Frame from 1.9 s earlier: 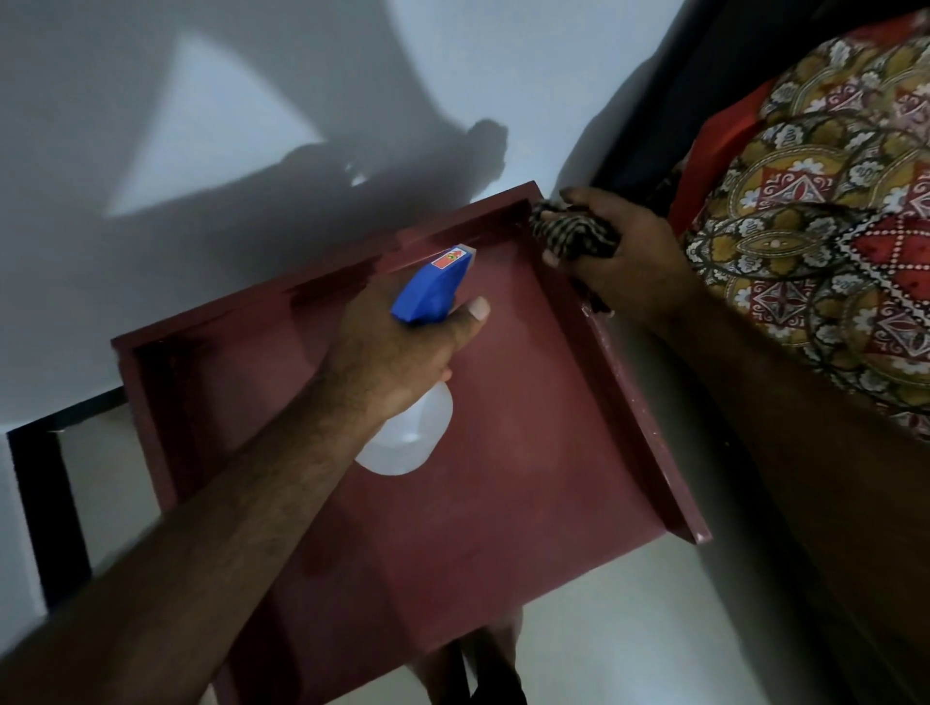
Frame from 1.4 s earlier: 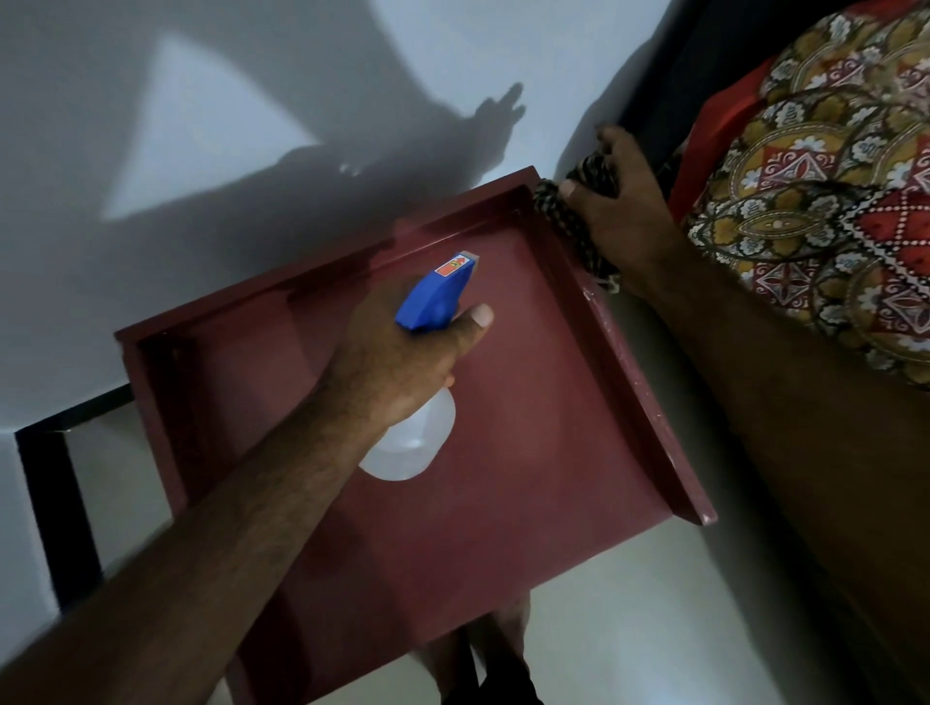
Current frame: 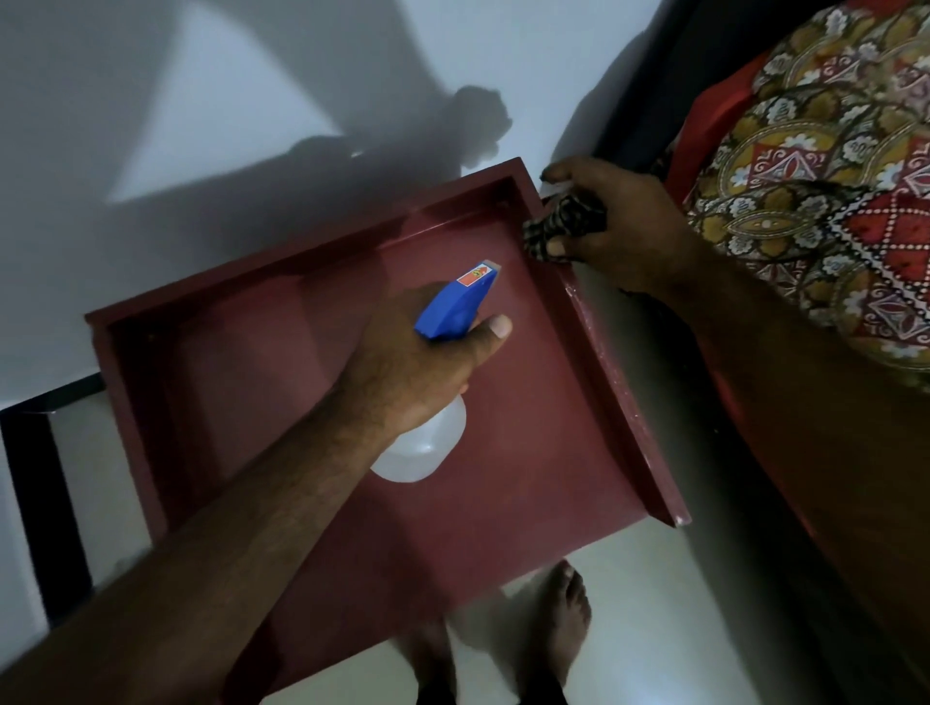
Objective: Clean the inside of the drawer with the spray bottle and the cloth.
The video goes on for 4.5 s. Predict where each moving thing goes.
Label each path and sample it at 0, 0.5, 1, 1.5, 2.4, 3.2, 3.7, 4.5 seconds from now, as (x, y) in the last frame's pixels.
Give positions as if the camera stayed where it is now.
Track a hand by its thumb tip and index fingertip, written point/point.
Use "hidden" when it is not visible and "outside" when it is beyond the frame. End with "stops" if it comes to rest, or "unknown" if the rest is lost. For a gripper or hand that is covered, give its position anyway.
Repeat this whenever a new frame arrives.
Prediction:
spray bottle with blue nozzle: (433, 378) (465, 419) (497, 457) (520, 476) (537, 509) (554, 575) (554, 585) (525, 619)
checkered cloth: (564, 222) (579, 255) (584, 277) (597, 287) (605, 281) (604, 282) (604, 283) (600, 289)
left hand: (508, 318)/(458, 343) (531, 350)/(487, 368) (555, 386)/(517, 411) (575, 403)/(532, 423) (602, 437)/(549, 450) (618, 523)/(571, 544) (626, 536)/(572, 543) (606, 569)/(545, 574)
right hand: (550, 249)/(547, 173) (565, 281)/(558, 209) (577, 295)/(565, 228) (598, 311)/(581, 251) (603, 305)/(592, 236) (602, 306)/(591, 233) (605, 300)/(590, 225) (599, 321)/(585, 248)

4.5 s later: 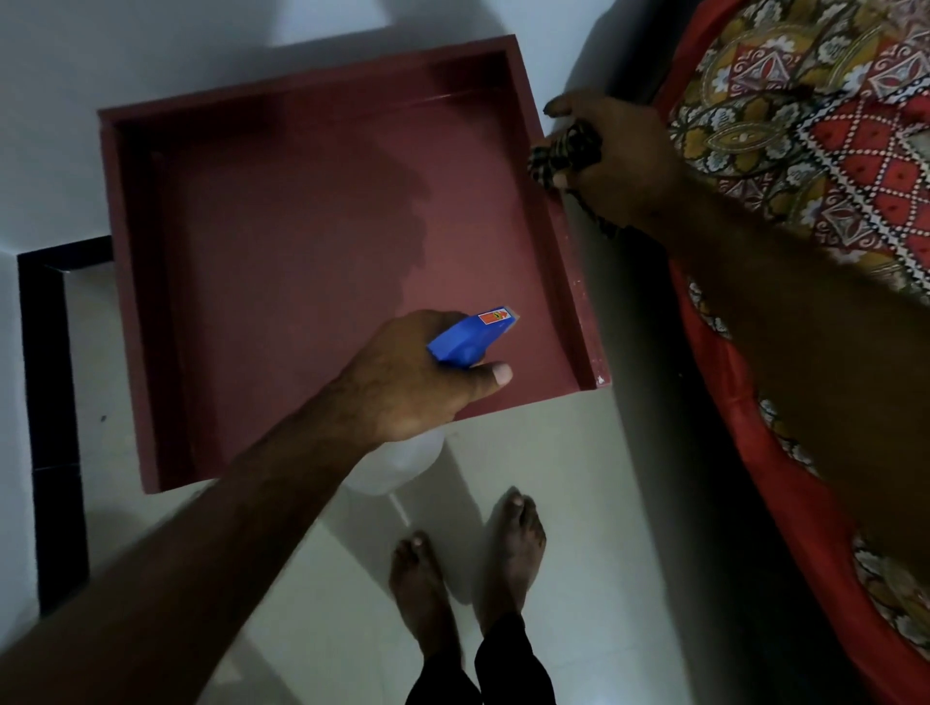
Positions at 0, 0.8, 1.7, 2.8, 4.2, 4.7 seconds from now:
spray bottle with blue nozzle: (429, 400) (423, 402) (436, 416) (455, 468) (452, 514) (428, 550)
checkered cloth: (564, 156) (573, 209) (591, 278) (598, 313) (614, 368) (630, 405)
left hand: (509, 365)/(456, 371) (510, 361)/(473, 333) (518, 367)/(474, 361) (526, 408)/(508, 376) (520, 457)/(493, 425) (493, 485)/(462, 476)
right hand: (559, 187)/(555, 112) (569, 238)/(562, 160) (589, 294)/(582, 219) (601, 335)/(587, 267) (626, 386)/(605, 330) (641, 422)/(625, 363)

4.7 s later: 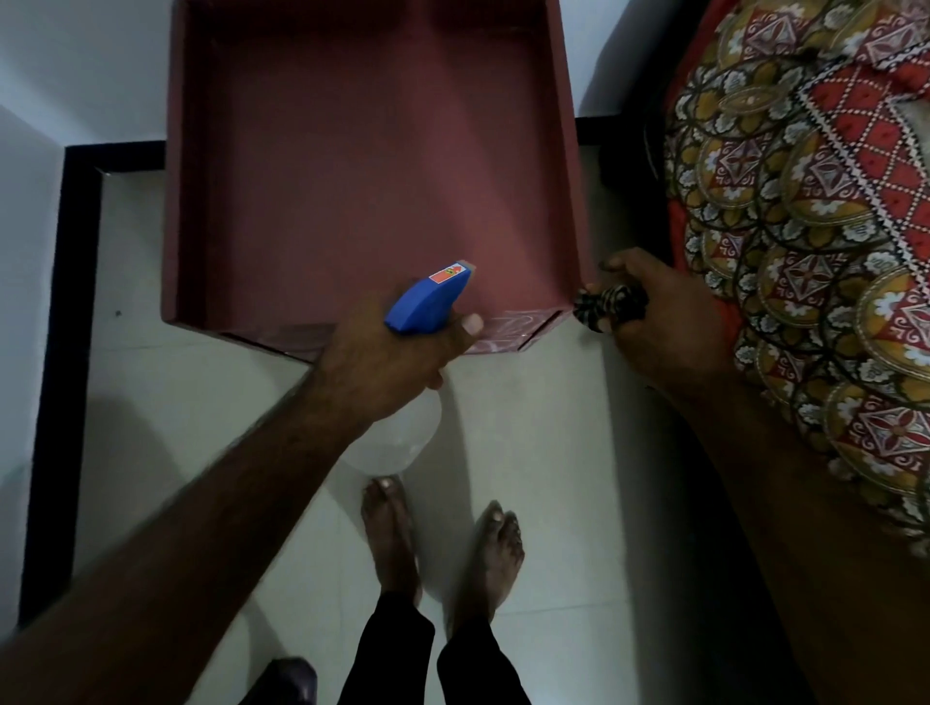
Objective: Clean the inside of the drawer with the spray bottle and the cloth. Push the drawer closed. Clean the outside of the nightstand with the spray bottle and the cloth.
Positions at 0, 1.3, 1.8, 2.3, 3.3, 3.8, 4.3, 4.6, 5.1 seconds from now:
spray bottle with blue nozzle: (408, 371) (324, 486) (391, 496) (393, 517) (361, 467) (311, 495) (321, 492) (338, 489) (325, 475)
checkered cloth: (609, 305) (474, 451) (496, 436) (477, 466) (457, 400) (395, 413) (433, 414) (438, 404) (442, 401)
left hand: (474, 316)/(448, 318) (366, 436)/(349, 446) (418, 443)/(405, 455) (416, 467)/(408, 473) (372, 427)/(364, 433) (309, 461)/(297, 445) (319, 463)/(314, 444) (335, 453)/(322, 437) (314, 439)/(312, 444)
right hand: (616, 322)/(609, 266) (477, 418)/(481, 400) (482, 420)/(496, 399) (471, 453)/(477, 433) (470, 392)/(451, 373) (412, 401)/(390, 389) (429, 416)/(435, 386) (438, 401)/(440, 379) (436, 396)/(439, 371)

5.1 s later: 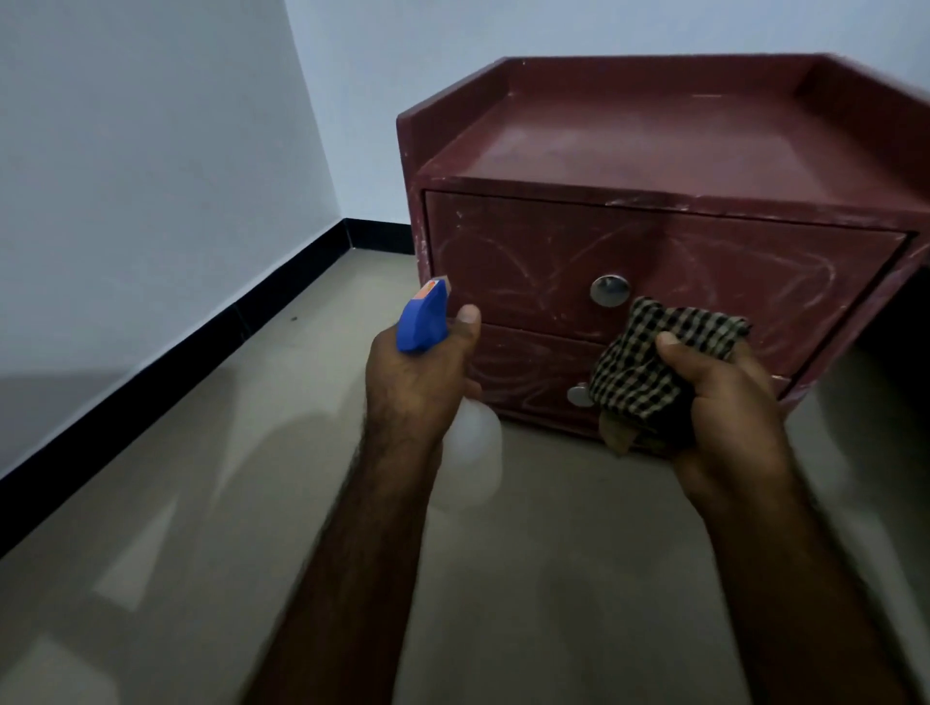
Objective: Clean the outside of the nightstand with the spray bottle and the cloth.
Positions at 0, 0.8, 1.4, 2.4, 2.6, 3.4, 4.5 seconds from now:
spray bottle with blue nozzle: (448, 392) (391, 396) (371, 386) (369, 360) (364, 361) (355, 359) (354, 372)
checkered cloth: (657, 369) (588, 376) (500, 310) (458, 191) (450, 223) (423, 222) (401, 227)
left hand: (470, 304)/(460, 323) (408, 304)/(392, 336) (381, 288)/(366, 312) (371, 270)/(365, 301) (370, 274)/(358, 300) (365, 275)/(355, 299) (367, 283)/(361, 311)
right hand: (656, 343)/(665, 317) (587, 349)/(598, 324) (492, 291)/(517, 234) (470, 197)/(458, 150) (450, 228)/(437, 190) (439, 229)/(426, 173) (419, 223)/(398, 166)

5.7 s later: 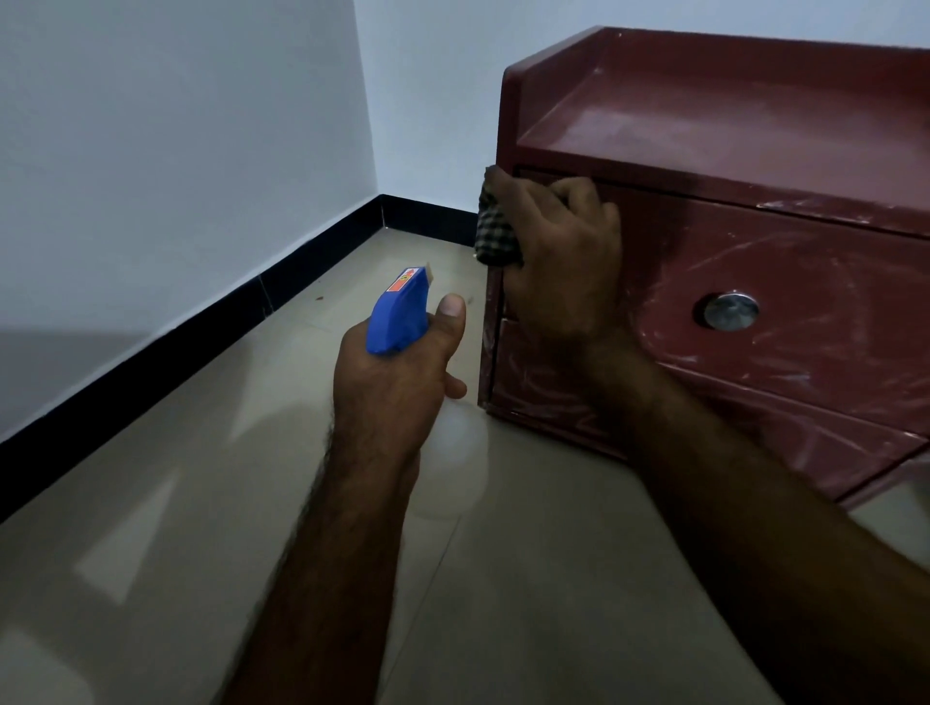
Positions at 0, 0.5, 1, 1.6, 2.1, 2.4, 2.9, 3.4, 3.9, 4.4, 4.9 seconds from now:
spray bottle with blue nozzle: (424, 392) (439, 391) (452, 391) (461, 390) (482, 386) (487, 394) (529, 395) (577, 393) (610, 416) (661, 413) (710, 423)
checkered cloth: (498, 221) (522, 239) (535, 247) (554, 231) (623, 242) (608, 229) (660, 239) (707, 250) (781, 293) (859, 361) outside
left hand: (454, 290)/(433, 314) (471, 285)/(459, 311) (486, 281)/(475, 312) (501, 274)/(499, 293) (521, 266)/(514, 295) (525, 278)/(513, 306) (579, 287)/(546, 302) (642, 284)/(607, 287) (685, 308)/(653, 279) (750, 311)/(717, 320) (822, 324)/(769, 331)
right hand: (516, 238)/(501, 170) (543, 253)/(532, 183) (559, 265)/(551, 191) (574, 242)/(574, 172) (634, 254)/(694, 171) (625, 234)/(697, 156) (675, 222)/(781, 164) (729, 229)/(847, 178) (789, 264)/(901, 226) (895, 341)/outside outside

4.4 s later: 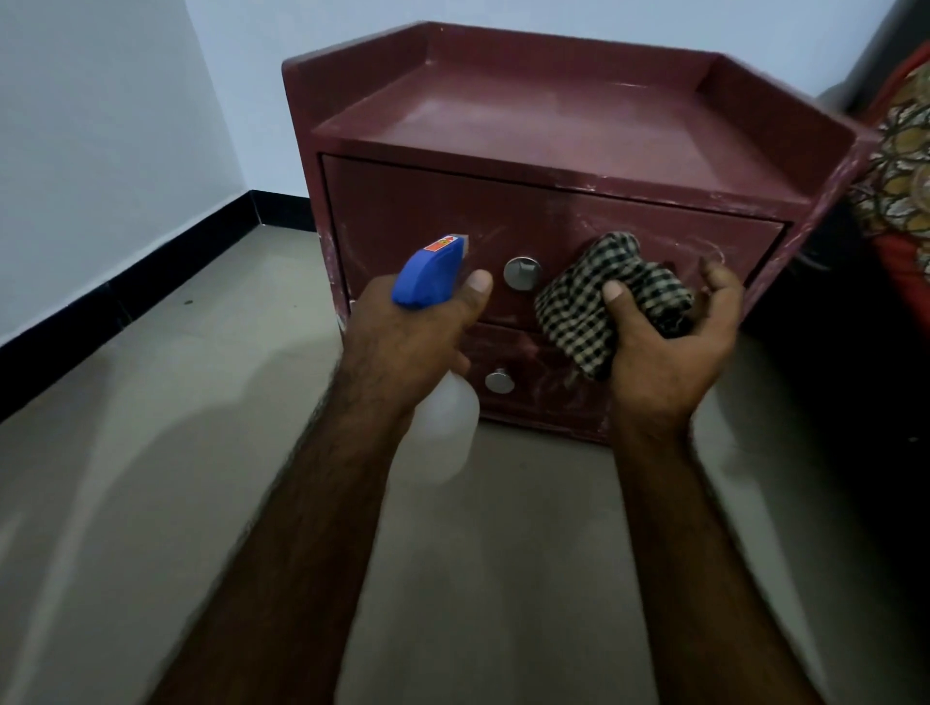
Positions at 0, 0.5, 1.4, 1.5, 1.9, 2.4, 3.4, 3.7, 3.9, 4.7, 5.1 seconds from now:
spray bottle with blue nozzle: (432, 358) (464, 360) (427, 362) (423, 362) (416, 359) (428, 364) (459, 368) (472, 373) (485, 374) (527, 385) (533, 386)
checkered cloth: (604, 301) (679, 317) (557, 217) (600, 223) (571, 216) (561, 218) (656, 232) (709, 251) (665, 243) (742, 255) (767, 260)
left hand: (487, 265)/(463, 274) (529, 269)/(497, 279) (487, 266)/(461, 274) (482, 266)/(459, 274) (474, 261)/(452, 272) (488, 269)/(465, 270) (526, 274)/(515, 279) (542, 282)/(525, 286) (554, 278)/(545, 282) (600, 297)/(585, 304) (606, 292)/(602, 280)
right hand: (618, 282)/(696, 266) (684, 310)/(726, 310) (572, 227)/(635, 165) (599, 228)/(675, 176) (580, 220)/(645, 164) (572, 216)/(648, 166) (652, 220)/(733, 183) (721, 236)/(809, 210) (677, 223)/(759, 193) (766, 235)/(853, 214) (792, 234)/(884, 218)

